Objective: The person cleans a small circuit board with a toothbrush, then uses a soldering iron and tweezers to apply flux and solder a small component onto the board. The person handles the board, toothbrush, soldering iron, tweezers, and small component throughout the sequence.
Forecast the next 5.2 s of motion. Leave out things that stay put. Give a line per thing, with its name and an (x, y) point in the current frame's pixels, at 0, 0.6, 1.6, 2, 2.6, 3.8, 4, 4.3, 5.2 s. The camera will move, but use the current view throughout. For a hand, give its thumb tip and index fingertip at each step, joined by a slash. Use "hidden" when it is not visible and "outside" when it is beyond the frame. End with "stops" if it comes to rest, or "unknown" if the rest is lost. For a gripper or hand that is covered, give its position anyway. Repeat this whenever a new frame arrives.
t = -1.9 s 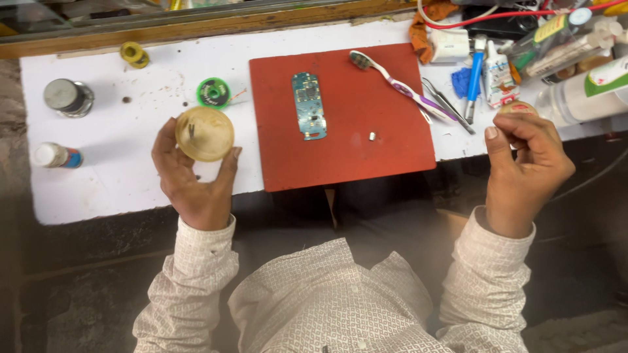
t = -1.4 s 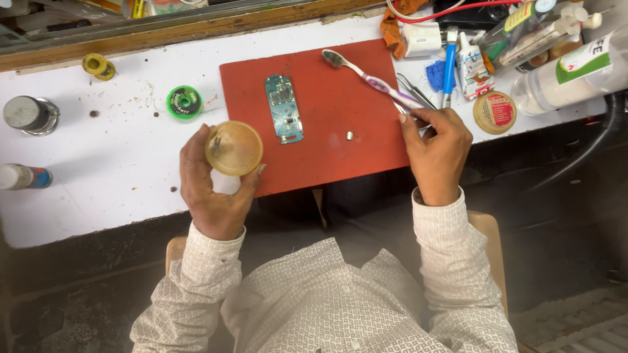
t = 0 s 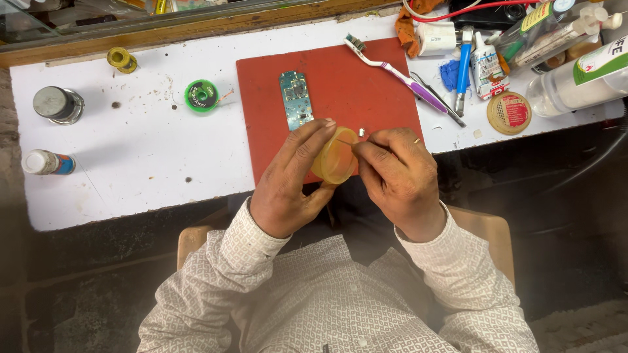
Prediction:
round yellow flux tub: (336, 157) (333, 152) (334, 177) (335, 179) (177, 134) stops
scalpel blade: (345, 142) (361, 149) (350, 169) (351, 172) (379, 141) (324, 126) (323, 125) (323, 128) (326, 131)
left hand: (337, 182)/(333, 124) (333, 180)/(324, 119) (334, 212)/(338, 136) (333, 213)/(342, 137) (206, 150)/(154, 126) (311, 162)/(301, 134) stops
right hand: (359, 148)/(359, 142) (374, 158)/(374, 148) (366, 171)/(361, 162) (367, 171)/(366, 164) (391, 148)/(395, 140) (331, 133)/(330, 129) (329, 134)/(329, 129) (331, 135)/(330, 132) (338, 136)/(335, 133)

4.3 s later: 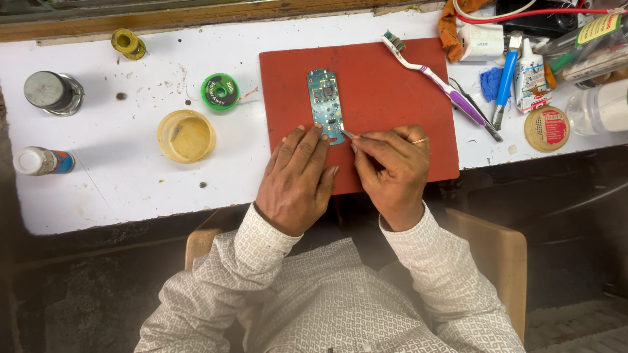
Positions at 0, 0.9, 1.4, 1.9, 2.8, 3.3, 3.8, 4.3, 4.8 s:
scalpel blade: (349, 134) (352, 137) (391, 122) (418, 118) stops
small solder paste bottle: (52, 162) (52, 162) (52, 162) (52, 162) (52, 162) (52, 162) (52, 162) (13, 144) (14, 144)
left hand: (332, 167)/(323, 137) (332, 167)/(324, 137) (331, 167)/(320, 132) (328, 167)/(316, 134) (321, 168)/(315, 141) (198, 156)/(130, 149) (54, 105)/outside (54, 130)/(17, 113) (39, 127)/(4, 120)
right hand: (356, 141)/(356, 139) (363, 143)/(361, 140) (405, 130)/(409, 125) (425, 128)/(433, 123) (442, 128)/(452, 122) (420, 133)/(433, 129) (420, 128)/(432, 118) (422, 132)/(435, 116) (429, 132)/(439, 118)

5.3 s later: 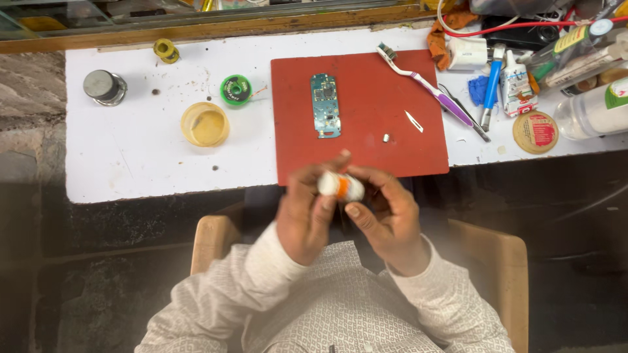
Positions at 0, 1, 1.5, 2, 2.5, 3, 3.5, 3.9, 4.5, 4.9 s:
scalpel blade: (414, 122) (414, 122) (414, 122) (402, 125) (407, 125) (359, 172) (364, 168) (367, 165) (372, 161) (374, 161)
small solder paste bottle: (341, 186) (310, 138) (323, 141) (340, 164) (340, 160) (343, 162) (345, 165) (348, 165) (343, 161) (346, 167)
white bottle cap: (354, 189) (457, 136) (461, 136) (464, 135) stops
left hand: (325, 195)/(325, 169) (310, 151)/(297, 128) (328, 160)/(320, 130) (335, 180)/(339, 151) (332, 176)/(339, 146) (332, 178)/(345, 147) (333, 177)/(349, 149) (333, 176)/(349, 149) (333, 175)/(343, 147) (331, 178)/(347, 154)
right hand: (351, 207)/(355, 174) (443, 141)/(465, 137) (415, 140)/(427, 133) (408, 132)/(418, 131) (413, 135)/(418, 119) (365, 175)/(364, 165) (361, 171)/(359, 159) (364, 173)/(363, 165) (384, 164)/(384, 161) (361, 179)/(358, 170)

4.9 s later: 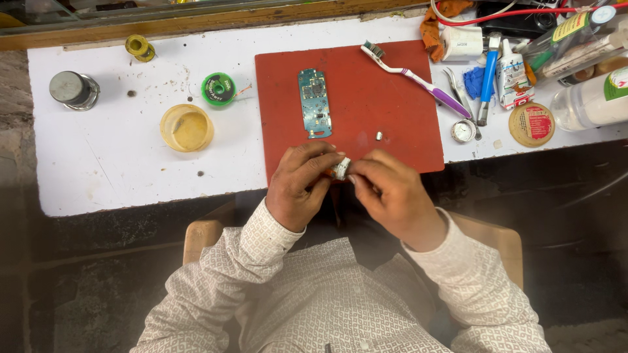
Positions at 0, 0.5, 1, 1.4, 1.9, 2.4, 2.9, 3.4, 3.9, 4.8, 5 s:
scalpel blade: (367, 159) (370, 159) (392, 144) (387, 147) (339, 129) (337, 131) (338, 130) (337, 130) (338, 133) (351, 123) (351, 123)
small solder paste bottle: (339, 168) (331, 159) (339, 171) (325, 155) (246, 120) (248, 119) (242, 122) stops
left hand: (324, 177)/(339, 153) (328, 172)/(325, 145) (330, 185)/(336, 157) (325, 173)/(317, 146) (256, 140)/(232, 117) (253, 137)/(236, 107) (253, 137)/(238, 115) (291, 153)/(283, 135) (312, 161)/(307, 142) (300, 158)/(295, 142) (293, 158)/(288, 143)
right hand: (354, 178)/(351, 169) (385, 163)/(381, 159) (402, 152)/(404, 147) (397, 154)/(400, 147) (349, 137)/(348, 133) (347, 142)/(345, 140) (348, 141)/(346, 139) (349, 140)/(346, 137) (348, 139)/(347, 137) outside outside

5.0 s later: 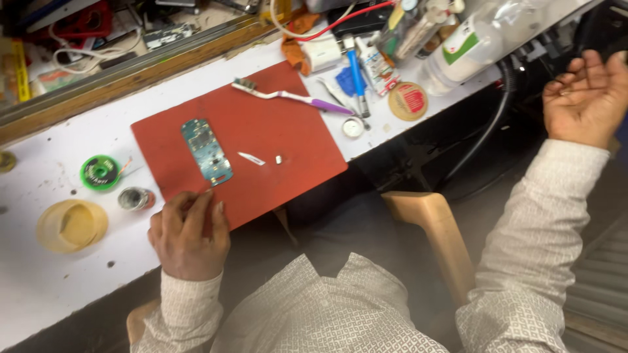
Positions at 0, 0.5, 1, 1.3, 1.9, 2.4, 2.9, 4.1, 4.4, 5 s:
left hand: (218, 205)/(208, 193) (220, 204)/(211, 192) (230, 202)/(223, 185) (237, 203)/(226, 182) (239, 202)/(228, 181) (240, 202)/(229, 181) (241, 201)/(229, 181) (238, 202)/(228, 181) (239, 202)/(228, 180) (127, 214)/(93, 207)

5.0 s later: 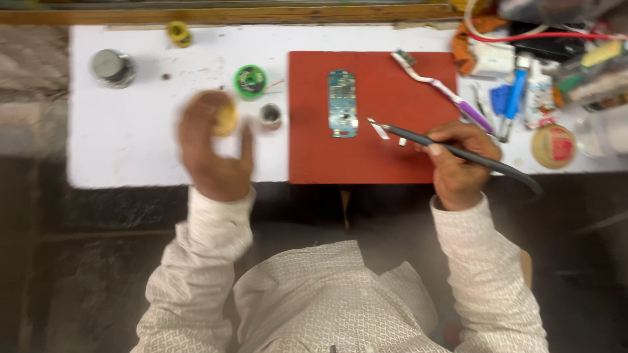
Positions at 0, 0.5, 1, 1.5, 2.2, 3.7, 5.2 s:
small yellow wire spool: (179, 34) (179, 34) (180, 37) (167, 42) (316, 138) (351, 141) (311, 160)
left hand: (243, 125)/(227, 105) (132, 79)/(79, 47) (179, 50)/(180, 18) (173, 47)/(167, 33) (327, 143)/(320, 119) (356, 147)/(356, 120) (322, 166)/(318, 142)
right hand: (433, 142)/(438, 136) (454, 143)/(443, 129) (456, 139)/(444, 127) (455, 138)/(445, 127) (431, 141)/(425, 131) (448, 128)/(434, 124) (407, 144)/(409, 132)

